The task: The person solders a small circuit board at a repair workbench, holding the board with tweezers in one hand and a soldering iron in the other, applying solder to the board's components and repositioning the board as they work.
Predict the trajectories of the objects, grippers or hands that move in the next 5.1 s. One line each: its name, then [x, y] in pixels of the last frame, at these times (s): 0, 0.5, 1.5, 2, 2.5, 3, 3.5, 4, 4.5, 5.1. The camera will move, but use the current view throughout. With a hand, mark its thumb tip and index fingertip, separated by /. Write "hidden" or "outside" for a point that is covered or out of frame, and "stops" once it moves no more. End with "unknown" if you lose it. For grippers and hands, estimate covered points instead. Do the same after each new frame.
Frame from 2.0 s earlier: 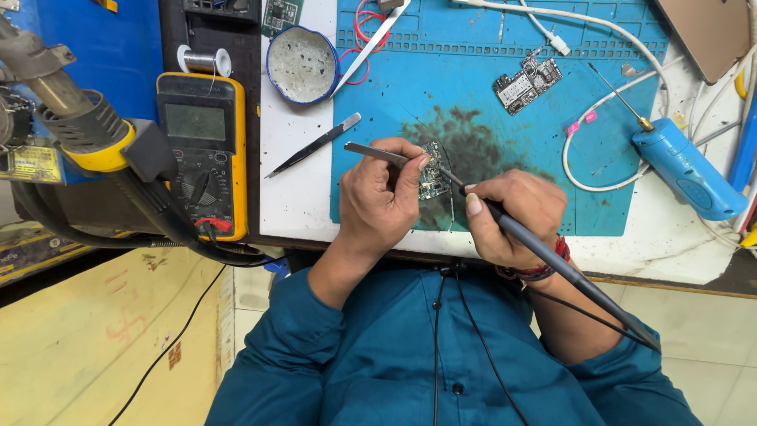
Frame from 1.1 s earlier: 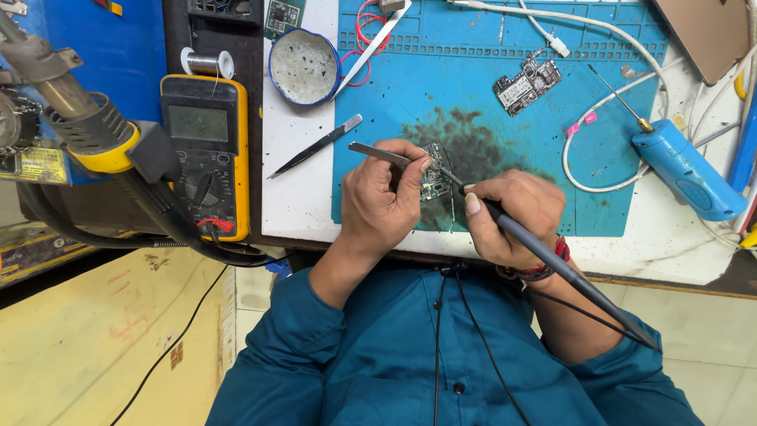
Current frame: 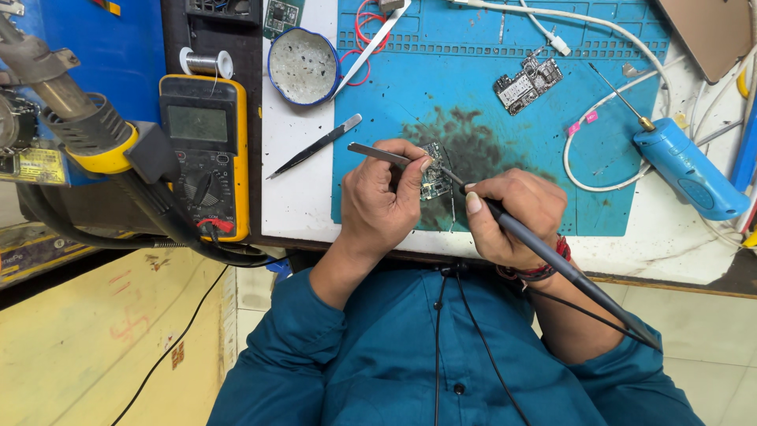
grey soldering iron: [529, 239] [522, 230] [568, 241] [503, 203] [547, 207] [611, 205] [625, 180] [619, 166] [611, 164] [606, 171]
silver tweezers: [388, 156] [381, 147] [415, 156] [381, 154] [395, 155] [435, 128] [439, 97] [435, 80] stops
small green circuit board: [432, 173] [425, 164] [462, 174] [462, 173] [498, 171] [513, 158] [493, 116] [489, 96] [491, 94] [488, 100]
left hand: [424, 159]/[416, 155] [421, 149]/[413, 145] [456, 157]/[448, 152] [434, 147]/[420, 138] [446, 149]/[428, 138] [491, 133]/[479, 119] [482, 103]/[471, 98] [481, 83]/[468, 81] stops
right hand: [472, 195]/[474, 193] [468, 184]/[474, 182] [508, 190]/[512, 186] [483, 201]/[490, 147] [483, 205]/[538, 138] [570, 155]/[607, 122] [559, 143]/[562, 140] [548, 130]/[553, 128] [538, 131]/[545, 128] [533, 137]/[542, 134]

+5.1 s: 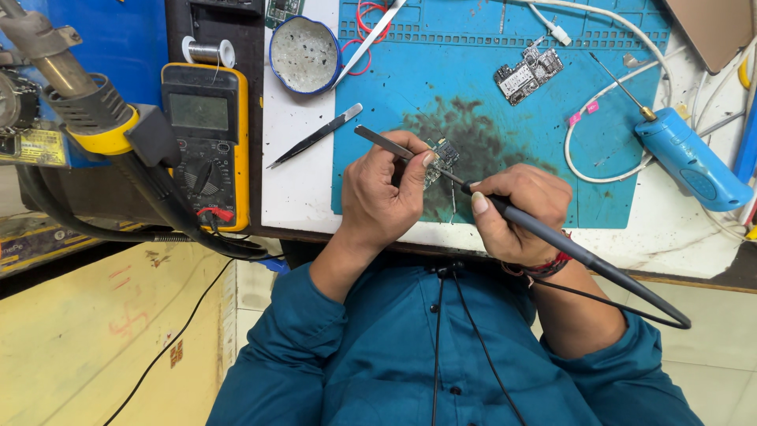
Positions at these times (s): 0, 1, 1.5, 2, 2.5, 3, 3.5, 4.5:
grey soldering iron: [536, 226] [533, 230] [535, 242] [534, 259] [541, 268] [552, 240] [553, 252] [525, 235]
silver tweezers: [393, 147] [389, 149] [386, 147] [382, 159] [380, 172] [372, 146] [381, 168] [370, 182]
small green circuit board: [436, 162] [435, 164] [433, 170] [429, 187] [427, 198] [426, 173] [428, 193] [431, 188]
left hand: [429, 150]/[420, 148] [428, 149]/[417, 147] [424, 153]/[415, 151] [420, 167]/[411, 164] [418, 181]/[409, 179] [415, 152]/[406, 147] [418, 176]/[410, 173] [412, 181]/[406, 166]
right hand: [477, 193]/[484, 191] [476, 196]/[481, 194] [476, 204]/[481, 204] [470, 219]/[475, 219] [480, 227]/[481, 227] [495, 190]/[497, 185] [493, 209]/[494, 204] [488, 190]/[499, 153]

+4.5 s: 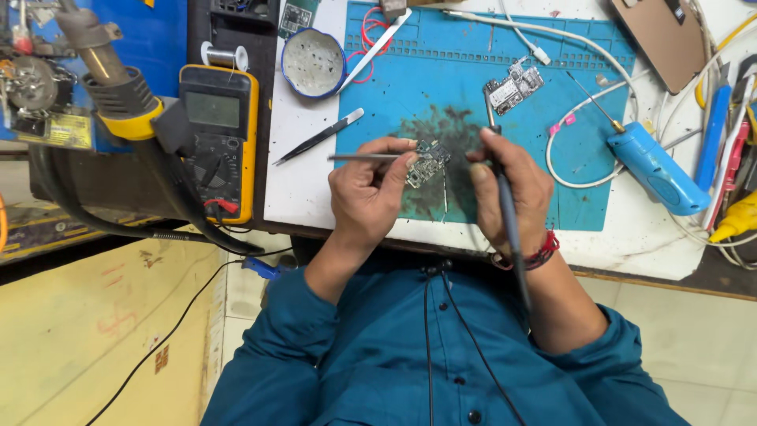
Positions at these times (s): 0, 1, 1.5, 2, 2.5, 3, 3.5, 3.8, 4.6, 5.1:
grey soldering iron: [506, 201] [510, 237] [503, 225] [502, 227] [502, 229] stops
silver tweezers: [374, 157] [385, 207] [385, 198] [386, 199] stops
small green circuit board: [427, 163] [423, 155] stops
left hand: [411, 157]/[405, 144] [418, 188]/[412, 178] stops
right hand: [475, 164]/[484, 131] [465, 198]/[473, 192] [456, 189]/[463, 182] stops

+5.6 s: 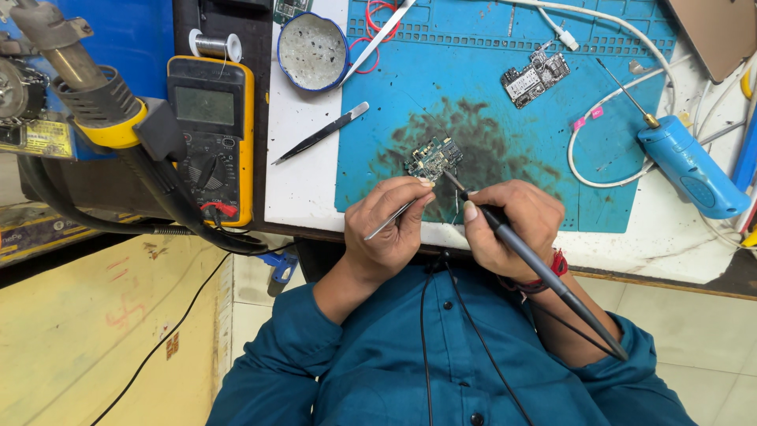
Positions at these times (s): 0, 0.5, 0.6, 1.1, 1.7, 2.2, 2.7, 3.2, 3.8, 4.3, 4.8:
grey soldering iron: [520, 248] [508, 227] [514, 230] [537, 244] [532, 244] [529, 244] stops
silver tweezers: [396, 215] [391, 203] [383, 195] [382, 168] stops
left hand: [433, 194]/[424, 185] [424, 197]/[415, 178] [417, 192]/[409, 169] [421, 168]/[411, 159] stops
right hand: [471, 203]/[477, 199] [472, 190]/[496, 180] [474, 193]/[495, 181] [485, 199]/[490, 198] [480, 199]/[487, 201] [477, 200]/[484, 200] stops

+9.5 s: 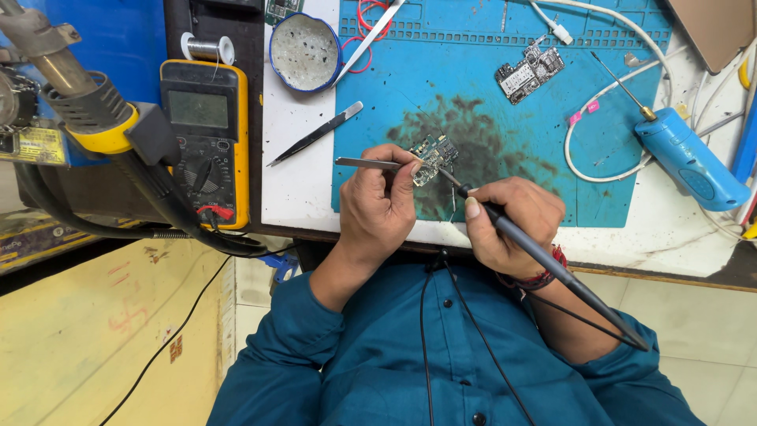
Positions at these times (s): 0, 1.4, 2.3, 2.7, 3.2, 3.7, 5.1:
grey soldering iron: [523, 239] [524, 240] [522, 239] [523, 239] [524, 239] [506, 224] [544, 221]
small green circuit board: [433, 160] [433, 158] [432, 159] [432, 159] [433, 158] [436, 161] [442, 179]
right hand: [473, 196]/[478, 195] [473, 197]/[479, 194] [471, 195]/[479, 194] [472, 195]/[478, 194] [472, 195]/[478, 194] [473, 188]/[477, 170] [500, 187]/[512, 172]

